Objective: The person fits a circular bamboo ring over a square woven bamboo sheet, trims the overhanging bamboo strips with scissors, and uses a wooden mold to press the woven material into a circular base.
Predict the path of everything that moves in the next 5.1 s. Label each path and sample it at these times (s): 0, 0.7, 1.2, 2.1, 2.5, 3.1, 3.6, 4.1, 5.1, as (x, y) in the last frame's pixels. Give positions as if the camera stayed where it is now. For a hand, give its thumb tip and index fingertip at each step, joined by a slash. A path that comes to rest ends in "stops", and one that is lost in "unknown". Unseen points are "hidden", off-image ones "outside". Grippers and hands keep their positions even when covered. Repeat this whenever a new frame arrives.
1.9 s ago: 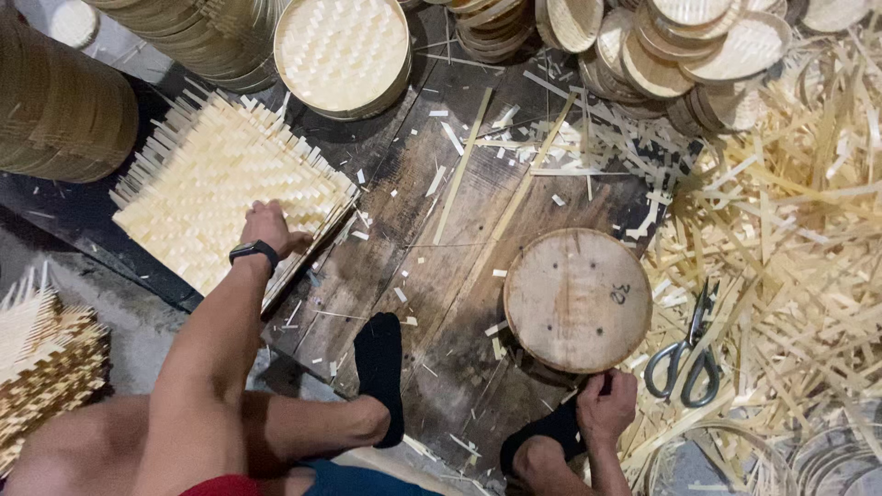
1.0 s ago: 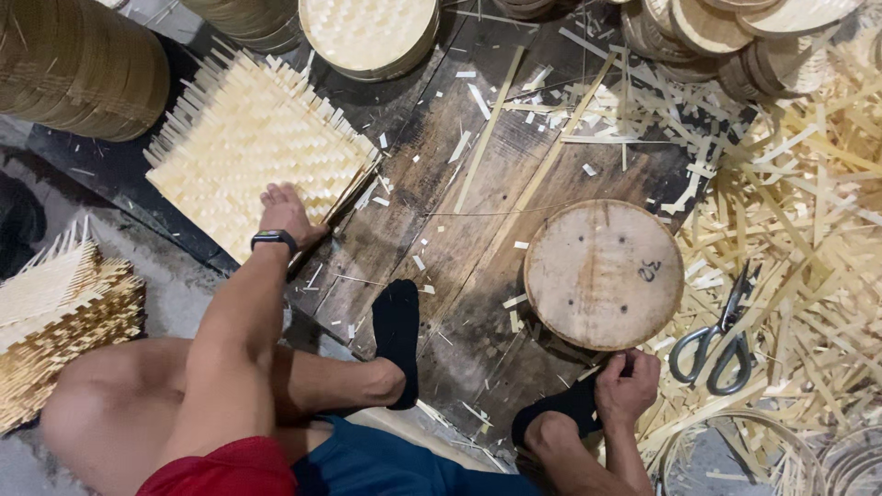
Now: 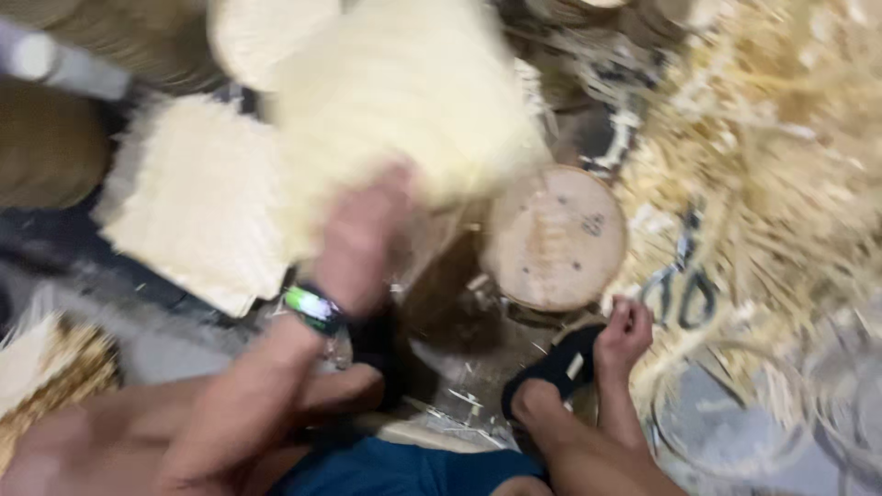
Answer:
square woven bamboo sheet: (400, 110) (569, 237) (549, 229) stops
thin bamboo ring: (728, 411) (728, 411) (728, 411) (807, 441) (867, 288) (604, 342) (618, 391) (585, 274) (563, 241)
left hand: (384, 222)/(399, 189) (490, 218)/(478, 212) (480, 224)/(466, 217) (425, 196)/(407, 171) (703, 391)/(748, 359) (564, 261)/(592, 255) (597, 195)/(560, 274) (518, 178)/(543, 180) (474, 159)/(471, 170)
right hand: (623, 302)/(616, 298) (626, 285)/(627, 284) (618, 281)/(619, 283) outside outside (636, 286)/(661, 264) (580, 262)/(600, 269) (709, 187)/(714, 171) (726, 215)/(721, 271)

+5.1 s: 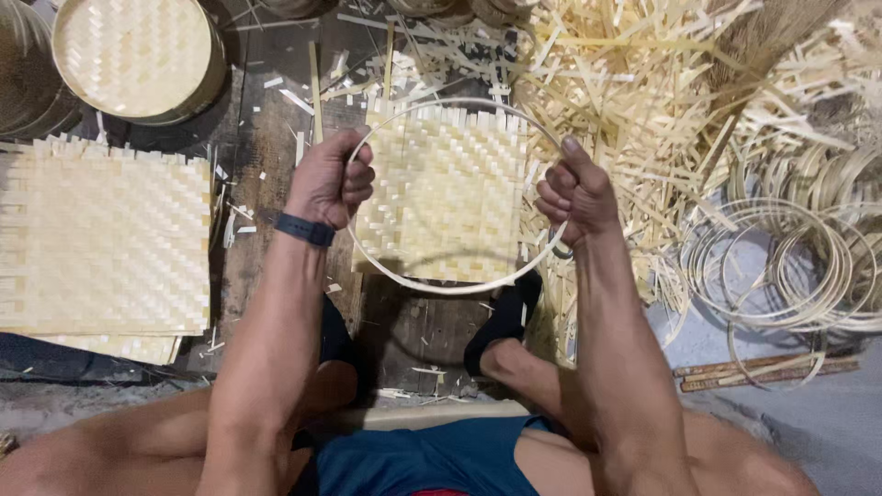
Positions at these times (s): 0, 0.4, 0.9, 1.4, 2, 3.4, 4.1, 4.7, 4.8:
square woven bamboo sheet: (441, 193) (441, 193) (441, 193) (441, 193) (441, 193) (448, 186) (442, 199) (437, 208) (435, 211)
thin bamboo ring: (458, 196) (444, 162) (438, 181) (437, 193) (435, 198) (445, 196) (442, 200) (436, 210) (435, 211)
left hand: (358, 131)/(357, 142) (342, 141)/(356, 152) (362, 171)/(360, 165) (369, 189)/(361, 182) (367, 194)/(359, 186) (441, 127)/(437, 128) (445, 120)/(430, 137) (404, 135)/(390, 160) (399, 137)/(387, 162)
right hand: (570, 138)/(578, 183) (560, 152)/(536, 174) (511, 189)/(514, 179) (502, 202)/(509, 196) (500, 205)/(507, 200) (405, 261)/(408, 220) (479, 133)/(475, 130) (483, 144)/(481, 169) (486, 145)/(483, 167)

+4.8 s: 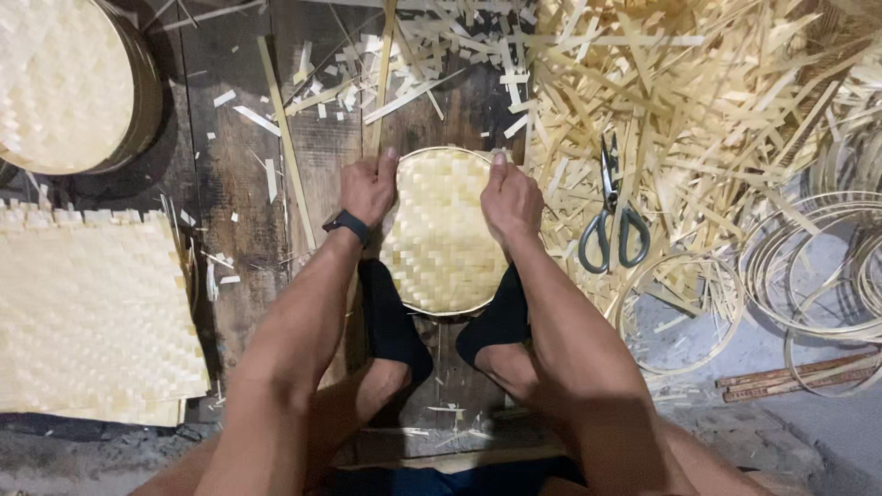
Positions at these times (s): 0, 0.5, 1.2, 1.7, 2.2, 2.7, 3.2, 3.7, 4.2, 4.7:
square woven bamboo sheet: (444, 230) (442, 232) (438, 222) (449, 231) (443, 229) (458, 246) (449, 237) (441, 235) (442, 238) (439, 243)
thin bamboo ring: (444, 230) (442, 235) (438, 228) (445, 237) (441, 235) (456, 249) (445, 237) (438, 232) (439, 236) (437, 243)
black scissors: (612, 207) (612, 207) (612, 207) (612, 207) (612, 207) (612, 207) (599, 212) (547, 242) (533, 227) (517, 214)
left hand: (392, 153)/(382, 179) (330, 209)/(331, 213) (349, 199)/(359, 212) (344, 211)/(350, 212) (421, 257)/(379, 218) (429, 263)/(407, 214) (476, 270)/(467, 216) (475, 268)/(470, 213) (464, 275)/(475, 218) (463, 277)/(480, 230)
right hand: (500, 156)/(498, 176) (643, 213)/(653, 211) (510, 231)/(513, 235) (543, 228)/(523, 239) (458, 228)/(445, 182) (484, 249)/(481, 217) (588, 263)/(611, 240) (549, 263)/(569, 253) (539, 240)/(558, 226) (534, 233)/(558, 226)

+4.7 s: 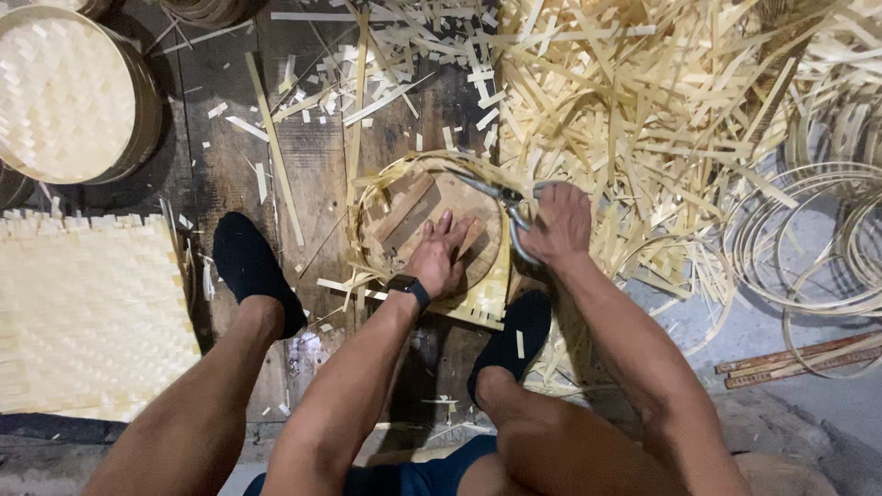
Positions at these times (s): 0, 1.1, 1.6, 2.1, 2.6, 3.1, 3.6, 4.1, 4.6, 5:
black scissors: (507, 201) (530, 202) (526, 217) (527, 222) (544, 234) (522, 203) (516, 213) (497, 192) (492, 179) (511, 190)
left hand: (455, 264)/(469, 215) (462, 273)/(452, 233) (481, 217)/(411, 197) (489, 224)/(423, 199) (483, 253)/(433, 198) (473, 268)/(452, 199) (460, 263)/(465, 205) (448, 273)/(478, 223) (441, 276)/(482, 244) (488, 207)/(412, 209)
right hand: (524, 218)/(548, 210) (547, 212)/(564, 210) (529, 225)/(554, 218) (535, 236)/(556, 234) (535, 234)/(572, 228) (529, 223)/(547, 204) (525, 213)/(547, 201) (525, 211)/(547, 198) (532, 216)/(543, 205) (535, 211)/(558, 201)

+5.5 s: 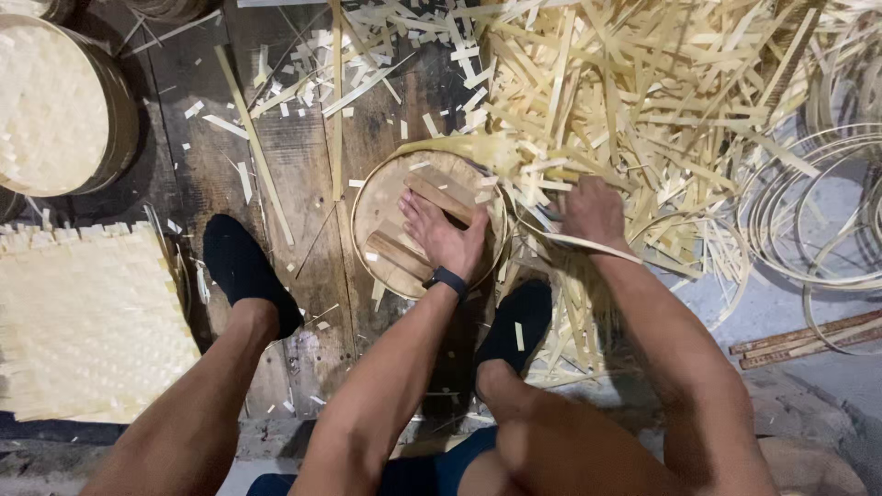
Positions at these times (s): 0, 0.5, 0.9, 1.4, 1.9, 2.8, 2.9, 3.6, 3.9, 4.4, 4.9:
square woven bamboo sheet: (430, 222) (427, 225) (427, 227) (430, 226) (439, 234) (427, 235) (429, 234) (431, 224) (413, 211) (442, 203) (300, 176)
round wooden mold: (430, 223) (427, 225) (426, 227) (430, 226) (443, 234) (427, 235) (429, 234) (430, 225) (419, 210) (458, 259) (445, 223)
thin bamboo ring: (430, 223) (427, 225) (427, 227) (430, 226) (439, 234) (427, 235) (429, 234) (431, 224) (413, 211) (442, 203) (300, 176)
black scissors: (531, 201) (521, 194) (534, 200) (584, 172) (605, 154) stops
left hand: (483, 206)/(409, 192) (482, 234)/(422, 189) (475, 260)/(439, 193) (475, 266)/(449, 198) (480, 173)/(468, 161) (366, 210)/(361, 212) (365, 207)/(358, 209) (391, 261)/(397, 257) (379, 253)/(370, 225) (377, 205)/(393, 194) (174, 134)/(208, 144)
right hand: (555, 203)/(571, 200) (546, 192)/(555, 174) (547, 201)/(562, 185) (570, 180)/(600, 181) (507, 244)/(512, 238) (495, 256)/(501, 258) (494, 257)/(501, 258) (497, 252)/(496, 257) (488, 237)/(496, 216) (496, 250)/(486, 222) (494, 243)/(480, 209)

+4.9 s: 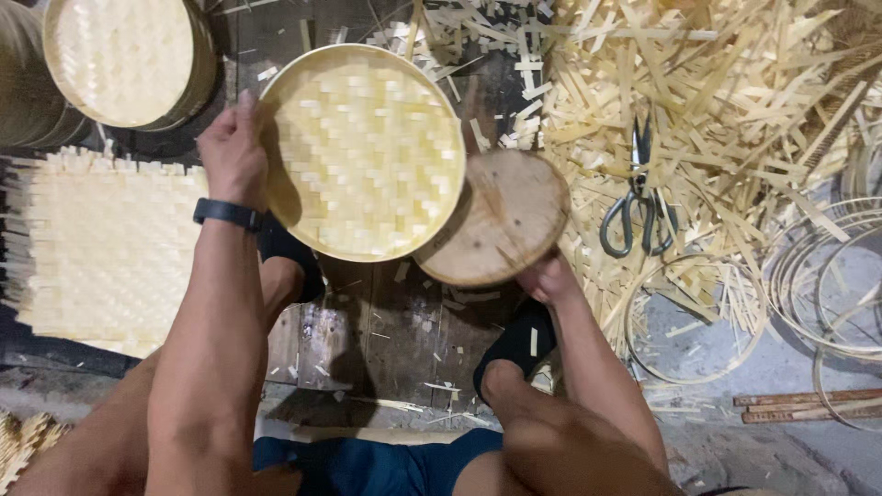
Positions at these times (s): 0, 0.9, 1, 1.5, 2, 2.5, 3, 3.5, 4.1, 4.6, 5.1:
square woven bamboo sheet: (358, 152) (465, 203) (463, 202) (274, 108) (99, 44) (111, 55) (103, 55) (103, 55) (103, 55) hidden hidden
round wooden mold: (493, 218) (545, 240) (534, 258) (430, 214) (430, 214) (430, 214) (430, 214) (430, 214) hidden hidden hidden
thin bamboo ring: (358, 152) (465, 203) (463, 202) (274, 108) (99, 44) (111, 55) (103, 55) (103, 55) (103, 55) hidden hidden
square woven bamboo sheet: (108, 248) (108, 248) (108, 248) (108, 248) (108, 248) (108, 248) (86, 249) (322, 146) (461, 190) (450, 185) (474, 204)
thin bamboo ring: (696, 318) (696, 318) (696, 318) (696, 318) (696, 318) (696, 318) (696, 318) (696, 318) (696, 318) (701, 316) (762, 338)
left hand: (246, 93)/(272, 108) (504, 296)/(508, 258) (472, 301)/(490, 269) (272, 210)/(278, 195) (147, 110)/(153, 95) (183, 132)/(130, 100) (150, 251)/(158, 252) (341, 255)/(350, 233) (380, 200)/(372, 198) (379, 204)/(368, 196) (390, 165)/(379, 147)
right hand: (523, 250)/(512, 217) (558, 275)/(539, 270) (557, 274)/(540, 271) (548, 266)/(535, 276) (554, 264)/(542, 273) (560, 257)/(545, 264) (482, 273)/(472, 283) (530, 253)/(521, 251) (528, 225)/(533, 222) (632, 274)/(647, 273) (837, 380)/(825, 377)

